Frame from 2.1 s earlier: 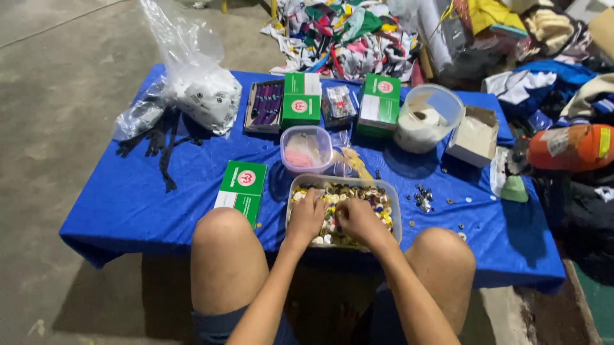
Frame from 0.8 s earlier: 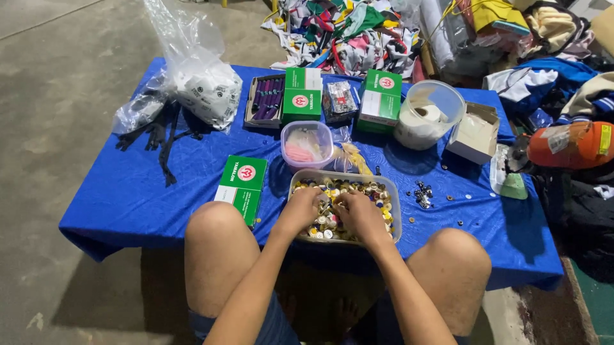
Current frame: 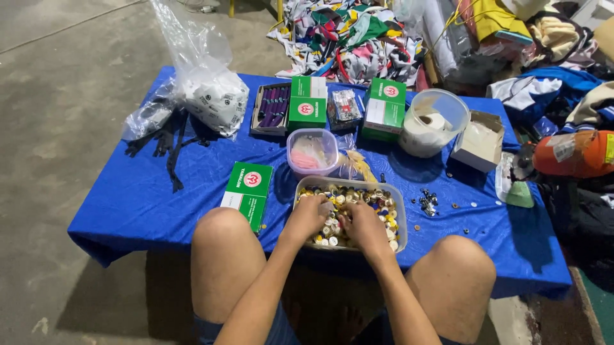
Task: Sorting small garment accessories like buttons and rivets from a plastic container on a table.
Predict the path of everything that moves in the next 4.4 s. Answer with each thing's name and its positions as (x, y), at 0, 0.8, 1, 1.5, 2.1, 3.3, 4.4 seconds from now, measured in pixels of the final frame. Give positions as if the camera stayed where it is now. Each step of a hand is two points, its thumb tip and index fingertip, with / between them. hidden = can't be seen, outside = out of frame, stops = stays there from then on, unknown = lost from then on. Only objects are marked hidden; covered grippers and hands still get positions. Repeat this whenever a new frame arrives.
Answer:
small clear plastic bag: (325, 207) (324, 196) (331, 195) (326, 202) (326, 202) (325, 202) (317, 195)
left hand: (326, 214)/(329, 206) (320, 202)/(324, 192) (330, 196)/(332, 199) (335, 195)/(336, 195) (338, 196)/(336, 196) (342, 204)/(336, 199) (328, 192)/(332, 188)
right hand: (340, 219)/(340, 213) (350, 204)/(351, 193) (345, 204)/(343, 197) (344, 212)/(341, 203) (339, 212)/(341, 198) (342, 206)/(342, 197) (351, 207)/(352, 203)

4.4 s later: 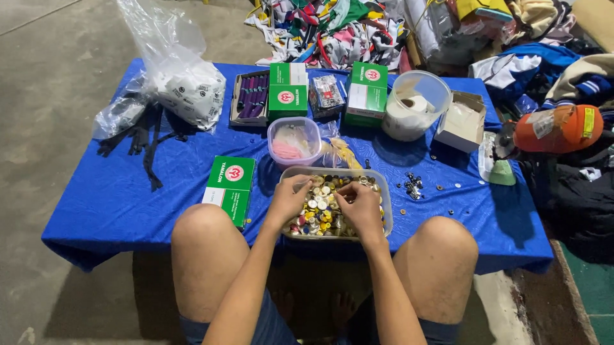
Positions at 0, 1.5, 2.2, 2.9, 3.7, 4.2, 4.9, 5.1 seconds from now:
small clear plastic bag: (301, 186) (308, 190) (311, 197) (308, 192) (309, 188) stops
left hand: (311, 182)/(316, 177) (318, 190)/(321, 184) (315, 206)/(315, 199) (319, 192)/(318, 190) (326, 193)/(323, 181) (323, 193)/(324, 181) (323, 192)/(331, 185) (330, 193)/(334, 186)
right hand: (335, 196)/(337, 192) (330, 192)/(328, 188) (330, 204)/(327, 196) (332, 196)/(329, 192) (336, 189)/(327, 180) (330, 190)/(323, 181) (325, 197)/(323, 184) (326, 195)/(326, 185)

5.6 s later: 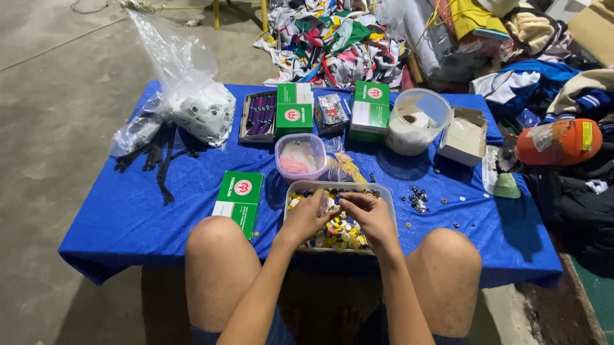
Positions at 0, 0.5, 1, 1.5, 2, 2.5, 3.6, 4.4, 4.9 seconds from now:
small clear plastic bag: (323, 204) (328, 206) (328, 206) (328, 204) (316, 202) (318, 200) (309, 197) (318, 205) (320, 205)
left hand: (338, 216)/(327, 201) (327, 216)/(328, 199) (333, 220)/(329, 201) (326, 217)/(325, 196) (316, 214)/(313, 200) (324, 198)/(322, 197) (318, 198)/(319, 189) (325, 211)/(328, 201) (331, 211)/(331, 202)
right hand: (336, 201)/(340, 193) (335, 207)/(336, 198) (336, 206)/(337, 196) (335, 199)/(325, 194) (340, 223)/(338, 222) (330, 214)/(325, 208) (332, 214)/(328, 205) (335, 216)/(334, 212) (339, 214)/(336, 209)

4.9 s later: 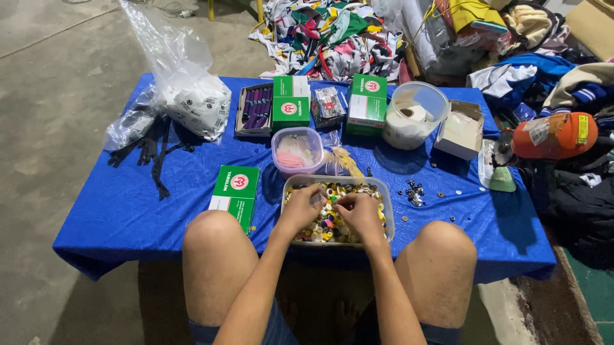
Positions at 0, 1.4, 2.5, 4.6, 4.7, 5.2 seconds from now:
small clear plastic bag: (317, 198) (318, 196) (326, 199) (307, 184) (310, 179) (319, 189)
left hand: (327, 204)/(328, 196) (332, 192)/(335, 189) (328, 210)/(328, 195) (325, 177)/(322, 181) (328, 167)/(327, 178) (328, 189)/(313, 185)
right hand: (335, 207)/(333, 202) (336, 197)/(330, 197) (335, 203)/(328, 180) unknown

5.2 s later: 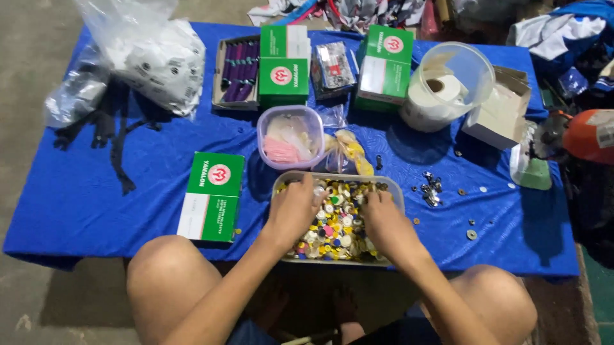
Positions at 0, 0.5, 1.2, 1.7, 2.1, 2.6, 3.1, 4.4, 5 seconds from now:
small clear plastic bag: (317, 195) (314, 208) (322, 188) (306, 199) (310, 194) (319, 203) (317, 201) (324, 214) (316, 210)
left hand: (327, 195)/(309, 188) (331, 205)/(311, 215) (337, 194)/(319, 180) (309, 213)/(305, 193) (320, 201)/(310, 188) (317, 210)/(323, 195) (314, 212)/(323, 190) (329, 221)/(329, 218) (320, 215)/(320, 212)
right hand: (366, 215)/(368, 204) (356, 213)/(351, 209) (370, 208)/(377, 205) (366, 210)/(367, 208) (356, 204)/(353, 193) (340, 210)/(335, 198) (346, 203)/(338, 194) (338, 218)/(334, 215) (334, 225)/(328, 216)

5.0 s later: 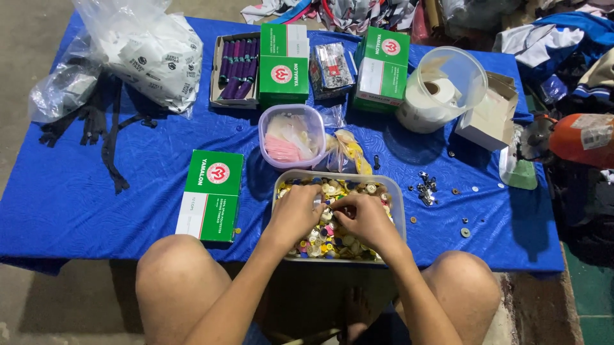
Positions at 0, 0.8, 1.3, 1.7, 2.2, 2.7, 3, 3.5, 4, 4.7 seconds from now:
small clear plastic bag: (318, 200) (316, 194) (321, 194) (334, 196) (333, 194) (328, 198) (332, 200) (341, 197) (320, 170) (312, 184)
left hand: (322, 205)/(322, 203) (324, 203)/(323, 202) (335, 204)/(333, 187) (344, 206)/(349, 169) (337, 200)/(343, 159) (328, 208)/(338, 165) (340, 221)/(343, 168) (349, 213)/(354, 202) (330, 167)/(336, 164) (322, 186)/(311, 183)
right hand: (336, 215)/(330, 206) (333, 199)/(333, 185) (342, 191)/(341, 180) (348, 193)/(342, 182) (349, 196)/(345, 188) (337, 207)/(327, 200) (337, 210)/(324, 195) (353, 199)/(353, 175) (310, 222)/(316, 196) (326, 223)/(324, 210)

